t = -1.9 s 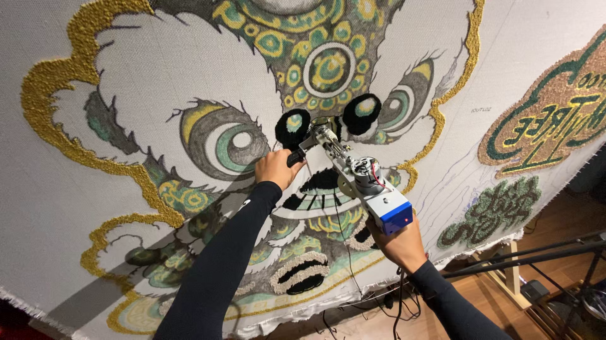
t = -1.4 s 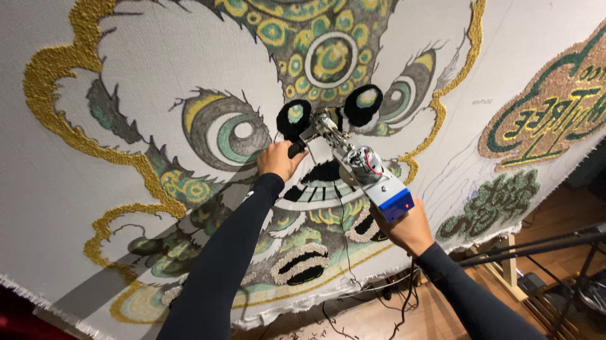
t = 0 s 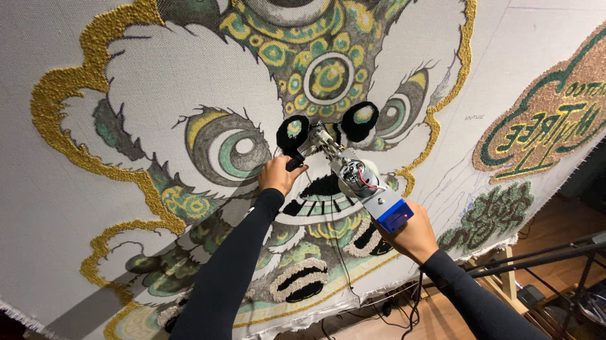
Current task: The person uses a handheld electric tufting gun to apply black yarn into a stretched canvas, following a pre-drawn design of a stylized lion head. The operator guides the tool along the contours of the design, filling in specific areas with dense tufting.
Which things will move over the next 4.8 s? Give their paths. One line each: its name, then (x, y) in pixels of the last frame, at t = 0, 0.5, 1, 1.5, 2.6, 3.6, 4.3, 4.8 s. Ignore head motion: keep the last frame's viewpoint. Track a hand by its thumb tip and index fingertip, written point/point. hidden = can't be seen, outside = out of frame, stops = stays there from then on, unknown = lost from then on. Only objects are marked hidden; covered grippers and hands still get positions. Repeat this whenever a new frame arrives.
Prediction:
silver and blue tufting gun: (361, 181) (357, 181) (357, 181) (384, 183) (447, 194) (421, 209) stops
left hand: (307, 168)/(290, 166) (306, 169)/(289, 174) (308, 170)/(296, 169) (336, 181)/(323, 181) (376, 194)/(376, 192) (354, 209)/(356, 211) (351, 211)/(350, 215) (352, 210)/(349, 213)
right hand: (375, 218)/(383, 211) (375, 219)/(381, 208) (378, 224)/(384, 206) (406, 225)/(408, 202) (469, 239)/(462, 245) (439, 247)/(438, 256) (433, 244)/(429, 249) (433, 249)/(414, 235)

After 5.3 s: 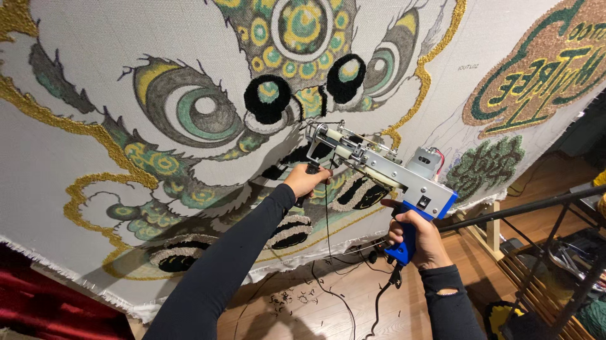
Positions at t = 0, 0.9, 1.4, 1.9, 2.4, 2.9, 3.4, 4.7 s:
silver and blue tufting gun: (390, 174) (383, 165) (375, 161) (361, 156) (355, 156) (351, 151) (350, 153) (344, 144)
left hand: (328, 172)/(325, 176) (320, 172)/(319, 176) (316, 167)/(314, 170) (286, 149)/(275, 136) (281, 143)/(274, 132) (279, 138)/(276, 130) stops
right hand: (402, 214)/(398, 219) (394, 206)/(390, 210) (383, 206)/(372, 198) (360, 193)/(356, 191) (350, 195)/(350, 200) (347, 194)/(347, 201) (346, 195)/(347, 197) (347, 190)/(351, 182)

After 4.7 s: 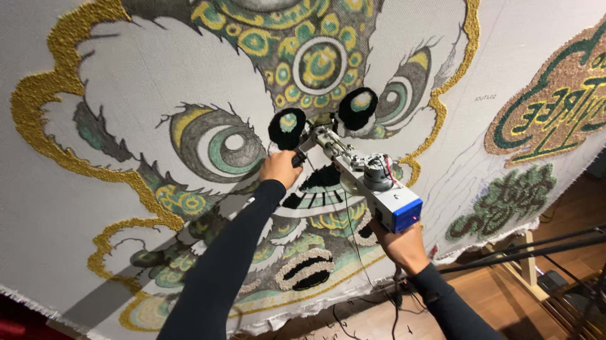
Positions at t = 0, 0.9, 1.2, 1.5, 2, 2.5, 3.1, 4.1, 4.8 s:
silver and blue tufting gun: (365, 177) (362, 175) (359, 174) (358, 173) (360, 172) (358, 173) (357, 174) (438, 173) (445, 196)
left hand: (301, 170)/(296, 162) (301, 169)/(295, 156) (300, 166)/(296, 161) (300, 166)/(296, 163) (302, 167)/(296, 160) (301, 166)/(296, 160) (302, 165)/(296, 162) (368, 173)/(373, 173) (374, 194)/(376, 195)
right hand: (371, 221)/(375, 213) (374, 221)/(378, 207) (374, 219)/(381, 208) (373, 218)/(380, 209) (376, 217)/(384, 211) (379, 217)/(387, 208) (381, 216)/(382, 195) (464, 223)/(465, 215) (479, 237)/(453, 230)

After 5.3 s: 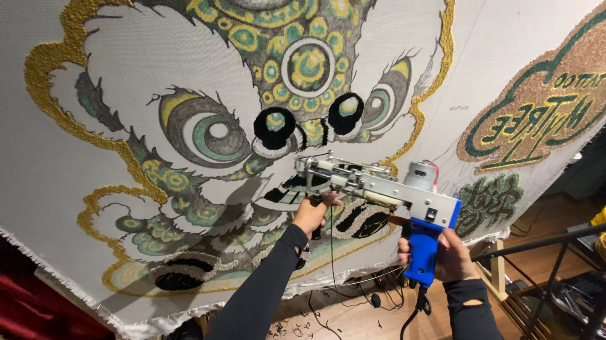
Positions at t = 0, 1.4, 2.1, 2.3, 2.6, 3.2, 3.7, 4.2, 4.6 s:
silver and blue tufting gun: (390, 193) (276, 187) (367, 188) (377, 196) (375, 201) (372, 201) (386, 197) stops
left hand: (332, 194)/(339, 196) (228, 194)/(235, 196) (307, 187)/(314, 179) (324, 188)/(327, 190) (326, 189)/(327, 196) (325, 189)/(326, 194) (302, 147)/(310, 152) (310, 149)/(314, 149) (317, 160)/(321, 161)
right hand: (448, 227)/(411, 225) (413, 180)/(409, 162) (371, 221)/(371, 226) (376, 230)/(377, 231) (370, 233)/(371, 233) (366, 234)/(368, 236) (384, 235)/(384, 237) stops

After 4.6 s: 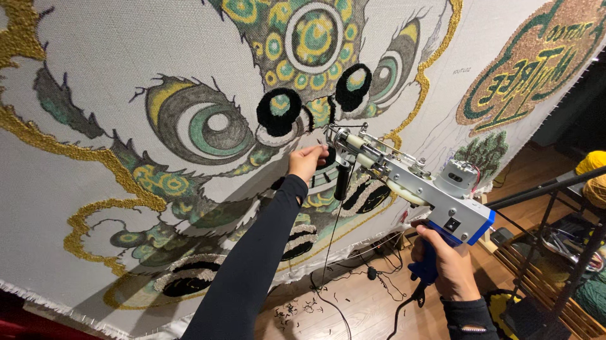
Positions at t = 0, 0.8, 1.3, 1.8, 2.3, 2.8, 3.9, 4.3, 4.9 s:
silver and blue tufting gun: (417, 186) (401, 187) (398, 186) (392, 183) (381, 176) (356, 175) (349, 171) stops
left hand: (322, 146)/(325, 147) (351, 176)/(349, 176) (348, 177)/(346, 182) (346, 176)/(341, 180) (331, 170)/(327, 173) (292, 160)/(279, 162) (285, 149)/(274, 140) stops
right hand: (421, 229)/(420, 230) (408, 225)/(409, 227) (401, 223)/(404, 223) (396, 221)/(400, 222) (379, 217)/(384, 217) (353, 219)/(359, 209) (340, 216)/(346, 211) (340, 217)/(346, 210) (343, 213)/(349, 202)

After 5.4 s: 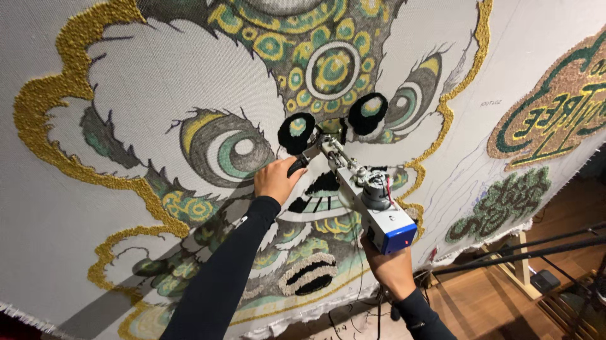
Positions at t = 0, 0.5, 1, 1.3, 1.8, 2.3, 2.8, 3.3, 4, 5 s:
silver and blue tufting gun: (368, 192) (366, 188) (360, 186) (359, 186) (358, 184) (359, 182) (359, 182) (358, 183) (357, 184) (373, 187)
right hand: (364, 237)/(369, 226) (365, 236)/(371, 224) (365, 236)/(369, 226) (370, 234)/(374, 228) (374, 232)/(384, 225) (377, 229)/(385, 219) (376, 231)/(384, 220) (377, 229)/(387, 222) (377, 232)/(382, 217) (391, 237)/(400, 222)

